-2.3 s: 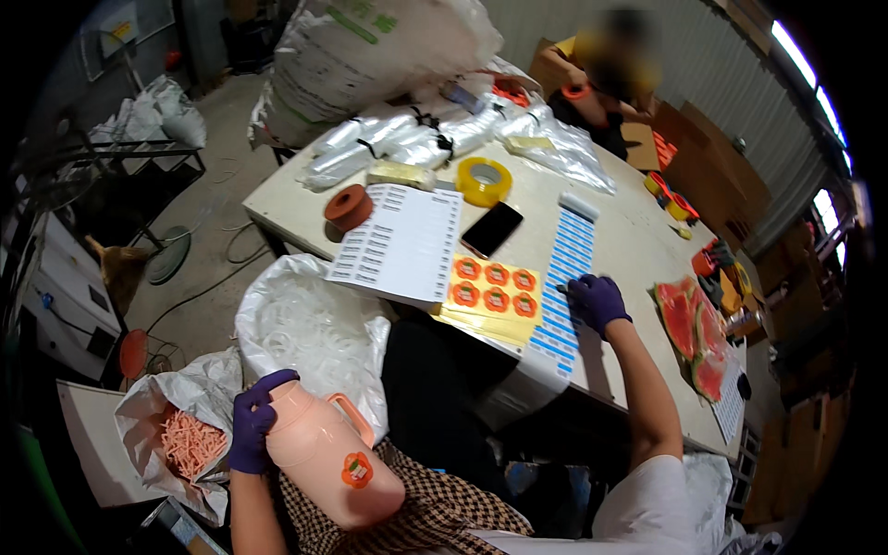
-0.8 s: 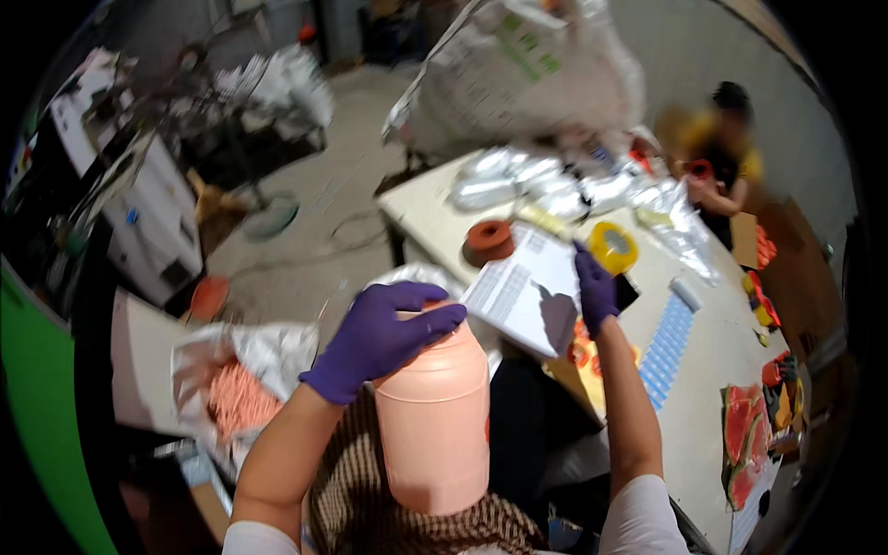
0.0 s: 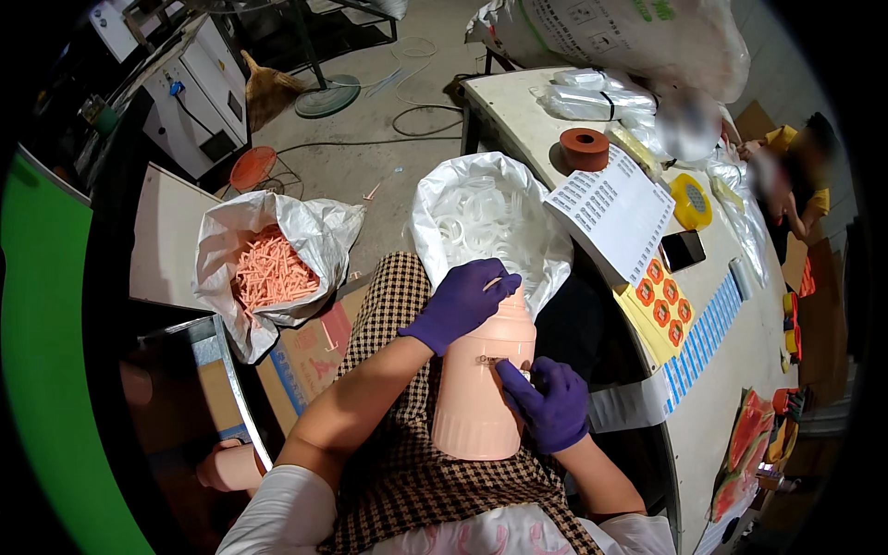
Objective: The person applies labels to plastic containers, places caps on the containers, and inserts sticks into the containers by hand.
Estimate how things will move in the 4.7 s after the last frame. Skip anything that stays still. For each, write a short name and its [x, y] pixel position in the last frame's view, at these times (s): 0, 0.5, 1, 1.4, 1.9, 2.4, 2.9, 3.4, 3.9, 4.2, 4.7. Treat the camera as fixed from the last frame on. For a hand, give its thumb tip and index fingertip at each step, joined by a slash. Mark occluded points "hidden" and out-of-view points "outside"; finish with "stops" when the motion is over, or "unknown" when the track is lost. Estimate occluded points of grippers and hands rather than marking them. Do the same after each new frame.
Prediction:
pink plastic jug with handle: [483, 377] [478, 374] [452, 361] [726, 395] hidden hidden hidden hidden hidden hidden hidden
pink plastic jug with handle: hidden hidden hidden hidden hidden outside [297, 553] [319, 333] [305, 387] [297, 381] [305, 336]
small knife with wrapped handle: [524, 372] [538, 370] [671, 324] stops
pink plastic stick: hidden hidden hidden hidden hidden hidden hidden hidden [211, 340] [318, 390] hidden
left hand: [514, 282]/[500, 283] [473, 364]/[488, 279] [418, 266]/[403, 274] [581, 290]/[588, 286] [368, 305]/[373, 300] [310, 542]/[271, 544] [289, 549]/[275, 546] [298, 412]/[272, 357] [218, 378]/[219, 308] [324, 395]/[284, 350] [323, 342]/[298, 310]
right hand: [513, 386]/[501, 363] [539, 386]/[526, 356] [578, 342]/[602, 289] [697, 440]/[713, 429] unknown

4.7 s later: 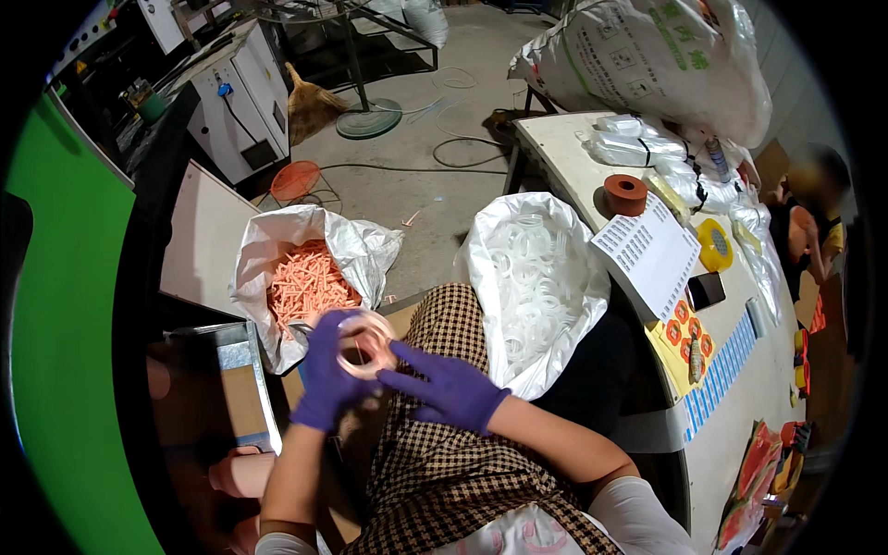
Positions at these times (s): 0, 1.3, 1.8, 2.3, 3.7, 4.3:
pink plastic jug with handle: [364, 351] [375, 390] [385, 380] [360, 378] [507, 362] [520, 364]
clear plastic ring: hidden [441, 397] [392, 387] hidden hidden hidden
left hand: [380, 359]/[359, 325] [401, 401]/[371, 358] [410, 397]/[379, 342] [429, 400]/[421, 355] [498, 429]/[524, 437] [496, 442]/[533, 462]
right hand: [414, 408]/[395, 377] [462, 417]/[453, 397] [413, 404]/[390, 387] [395, 404]/[393, 385] [647, 387]/[647, 385] [547, 315]/[553, 300]

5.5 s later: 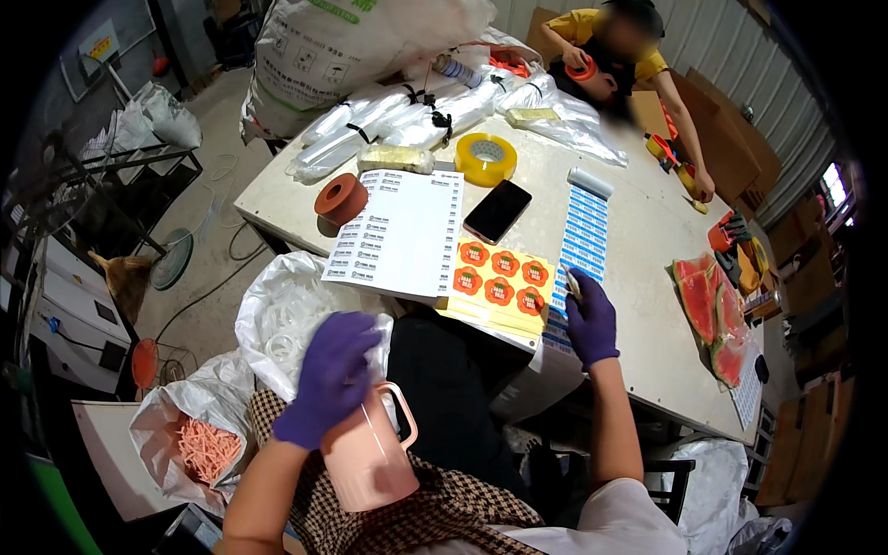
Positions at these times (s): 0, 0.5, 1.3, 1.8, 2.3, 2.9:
pink plastic jug with handle: [366, 448] [356, 423] [356, 423] [356, 423] [357, 452] [351, 458]
small knife with wrapped handle: [573, 286] [541, 293] [547, 291] hidden hidden hidden
orange flower sticker: [534, 273] [534, 273] [534, 273] [456, 362] [376, 441] [391, 455]
left hand: [368, 363]/[386, 335] [514, 342]/[520, 313] [523, 338]/[531, 303] [516, 330]/[530, 305] [331, 391]/[332, 376] [342, 403]/[321, 373]
right hand: [564, 296]/[569, 271] [542, 302]/[543, 288] [550, 299]/[550, 288] [604, 235]/[604, 216] [400, 466]/[378, 454] [412, 467]/[380, 471]

